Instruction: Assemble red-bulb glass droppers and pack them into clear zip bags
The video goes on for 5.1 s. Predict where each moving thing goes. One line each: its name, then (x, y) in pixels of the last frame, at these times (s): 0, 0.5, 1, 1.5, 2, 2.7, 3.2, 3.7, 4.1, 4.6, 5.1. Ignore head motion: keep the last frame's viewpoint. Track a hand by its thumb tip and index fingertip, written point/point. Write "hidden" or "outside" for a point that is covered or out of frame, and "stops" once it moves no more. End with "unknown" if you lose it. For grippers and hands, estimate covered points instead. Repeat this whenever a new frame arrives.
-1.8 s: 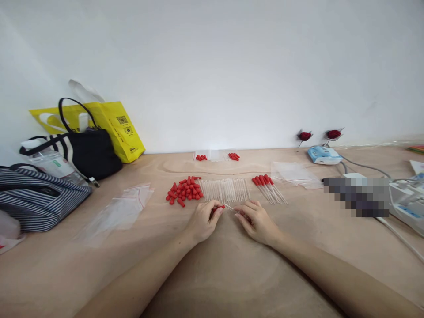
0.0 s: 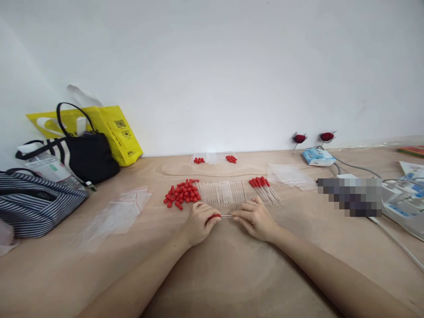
red rubber bulb: (216, 216) (216, 220) (241, 180) (248, 182) (243, 183) stops
clear glass dropper tube: (229, 216) (230, 220) (252, 192) hidden hidden (252, 196) stops
red rubber bulb: hidden hidden hidden hidden hidden (196, 181) (202, 198) (210, 220) (217, 209) (216, 210) (217, 216)
clear glass dropper tube: hidden hidden hidden hidden hidden (231, 217) (233, 217) (234, 218) (235, 209) (229, 212) (230, 217)
left hand: (220, 217)/(221, 221) (221, 221)/(222, 224) (215, 212)/(217, 200) (216, 215)/(219, 210) (197, 198)/(197, 197) (195, 188)/(201, 193) unknown
right hand: (236, 219)/(231, 219) (236, 219)/(234, 223) (253, 196)/(252, 199) (255, 193)/(255, 193) (248, 188)/(249, 192) (239, 216)/(240, 218) (239, 219)/(237, 220) (240, 219)/(237, 220) (242, 212)/(236, 212) (237, 219)/(229, 216) (238, 220)/(230, 220)

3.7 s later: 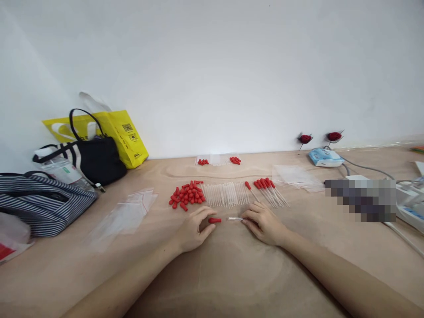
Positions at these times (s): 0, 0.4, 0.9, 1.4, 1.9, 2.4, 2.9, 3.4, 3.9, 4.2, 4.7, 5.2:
red rubber bulb: (215, 221) (222, 210) (221, 211) (222, 217) (224, 220) (223, 218) (223, 219) (255, 182) (251, 183) stops
clear glass dropper tube: (239, 219) (241, 210) (235, 212) (235, 219) (234, 220) (235, 218) (237, 218) (261, 193) (258, 193) hidden hidden hidden
left hand: (212, 224)/(219, 217) (222, 213)/(224, 212) (223, 213)/(225, 213) (226, 219)/(227, 221) (228, 222)/(229, 225) (227, 219)/(227, 223) (228, 223)/(229, 211) (223, 218)/(226, 209) (224, 220)/(226, 216) (223, 220)/(226, 216) (200, 199)/(197, 195) (196, 185)/(192, 185)
right hand: (245, 221)/(242, 221) (247, 213)/(241, 214) (242, 221)/(233, 217) (243, 221)/(235, 222) (241, 221)/(236, 224) (240, 219)/(237, 220) (244, 216)/(240, 217) (262, 192)/(261, 193) (257, 191)/(259, 194) (257, 191)/(258, 195) (251, 192)/(253, 196) (251, 190)/(250, 193)

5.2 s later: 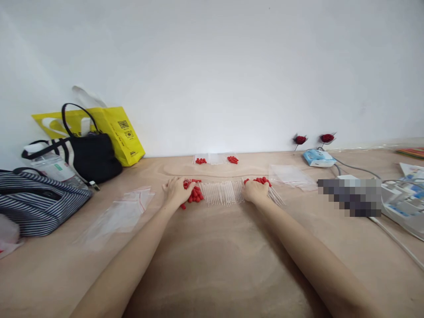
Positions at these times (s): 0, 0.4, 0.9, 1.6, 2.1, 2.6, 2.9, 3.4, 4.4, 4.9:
red rubber bulb: hidden hidden hidden (214, 218) (217, 211) (216, 214) (220, 218) (220, 223) (243, 182) (247, 184)
clear glass dropper tube: hidden (244, 196) (231, 224) (231, 224) (233, 212) (230, 215) (232, 219) (231, 223) (254, 193) (254, 196)
right hand: (249, 189)/(247, 192) (248, 198)/(249, 200) (244, 220)/(247, 222) (240, 221)/(242, 223) (244, 216)/(235, 214) (238, 222)/(231, 219) (241, 222)/(233, 222) (239, 223)/(233, 226) (254, 197)/(251, 198) (261, 190)/(262, 192)

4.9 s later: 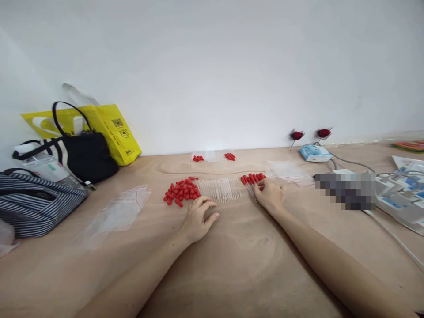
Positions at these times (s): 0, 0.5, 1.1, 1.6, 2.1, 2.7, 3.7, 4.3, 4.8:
red rubber bulb: (193, 178) (193, 178) (195, 178) (196, 167) (212, 205) (210, 207) (212, 211) (215, 217) (216, 217)
clear glass dropper tube: hidden hidden hidden hidden hidden (237, 194) (224, 210) (226, 216) (225, 216)
left hand: (216, 214)/(217, 208) (206, 202)/(206, 203) (195, 179)/(194, 178) (195, 171)/(194, 172) (211, 208)/(215, 204) (212, 209)/(214, 209) (215, 211)/(217, 214) (220, 218)/(220, 223) (220, 218)/(221, 222)
right hand: (258, 186)/(258, 188) (255, 186)/(258, 188) (251, 191)/(253, 196) (249, 191)/(250, 195) (241, 186)/(243, 190) (240, 194)/(239, 196) (234, 214)/(224, 213) (232, 216)/(227, 219) (230, 216)/(225, 218)

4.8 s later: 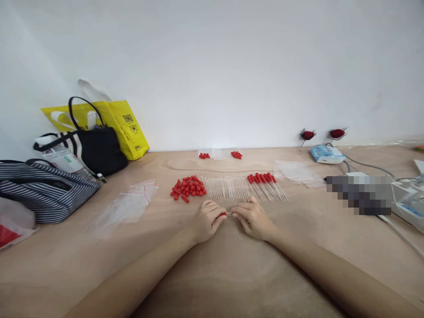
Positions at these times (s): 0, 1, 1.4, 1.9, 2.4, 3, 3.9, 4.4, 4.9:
red rubber bulb: (222, 214) (251, 179) stops
clear glass dropper tube: (231, 214) (256, 189) hidden hidden hidden (258, 191) stops
red rubber bulb: (185, 199) (185, 199) (185, 199) (185, 198) (184, 199) (196, 199) (220, 206) (221, 212) (224, 216)
left hand: (225, 215)/(227, 220) (220, 209)/(222, 207) (215, 204)/(214, 206) (191, 201)/(187, 196) (183, 198)/(186, 201) (195, 200)/(196, 202) (223, 208)/(226, 208) (225, 213)/(226, 215) (227, 217)/(229, 221)
right hand: (235, 214)/(231, 216) (259, 186)/(258, 187) (253, 186)/(254, 188) (253, 186)/(253, 190) (256, 189)/(259, 192) (245, 211)/(250, 209) (240, 208)/(241, 212) (241, 212)/(239, 215) (240, 215)/(238, 219)

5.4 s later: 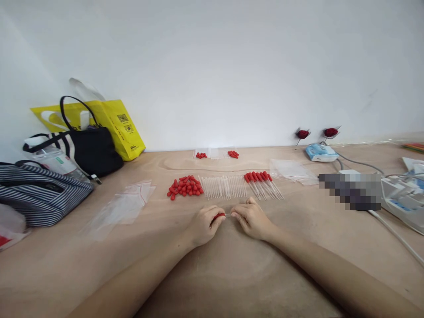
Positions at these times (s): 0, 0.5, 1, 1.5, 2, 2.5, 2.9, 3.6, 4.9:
red rubber bulb: (220, 215) (238, 180) (247, 177) stops
clear glass dropper tube: (230, 215) (249, 190) (252, 187) stops
red rubber bulb: hidden hidden hidden hidden hidden hidden (190, 184) (211, 216) (219, 217)
clear glass dropper tube: hidden hidden hidden hidden hidden (235, 208) (234, 208) (241, 201) (231, 216)
left hand: (224, 216)/(226, 220) (215, 206)/(215, 194) (215, 209)/(217, 206) (207, 200)/(206, 200) (193, 187)/(193, 183) (193, 186)/(197, 183) (191, 185)/(194, 184) (210, 218)/(212, 212) (222, 217)/(223, 220)
right hand: (234, 213)/(232, 218) (249, 193)/(246, 190) (251, 185)/(251, 185) (246, 184)/(248, 186) (246, 184)/(248, 187) (241, 212)/(245, 213) (239, 213)/(243, 213) (248, 203)/(247, 205) (239, 216)/(232, 218)

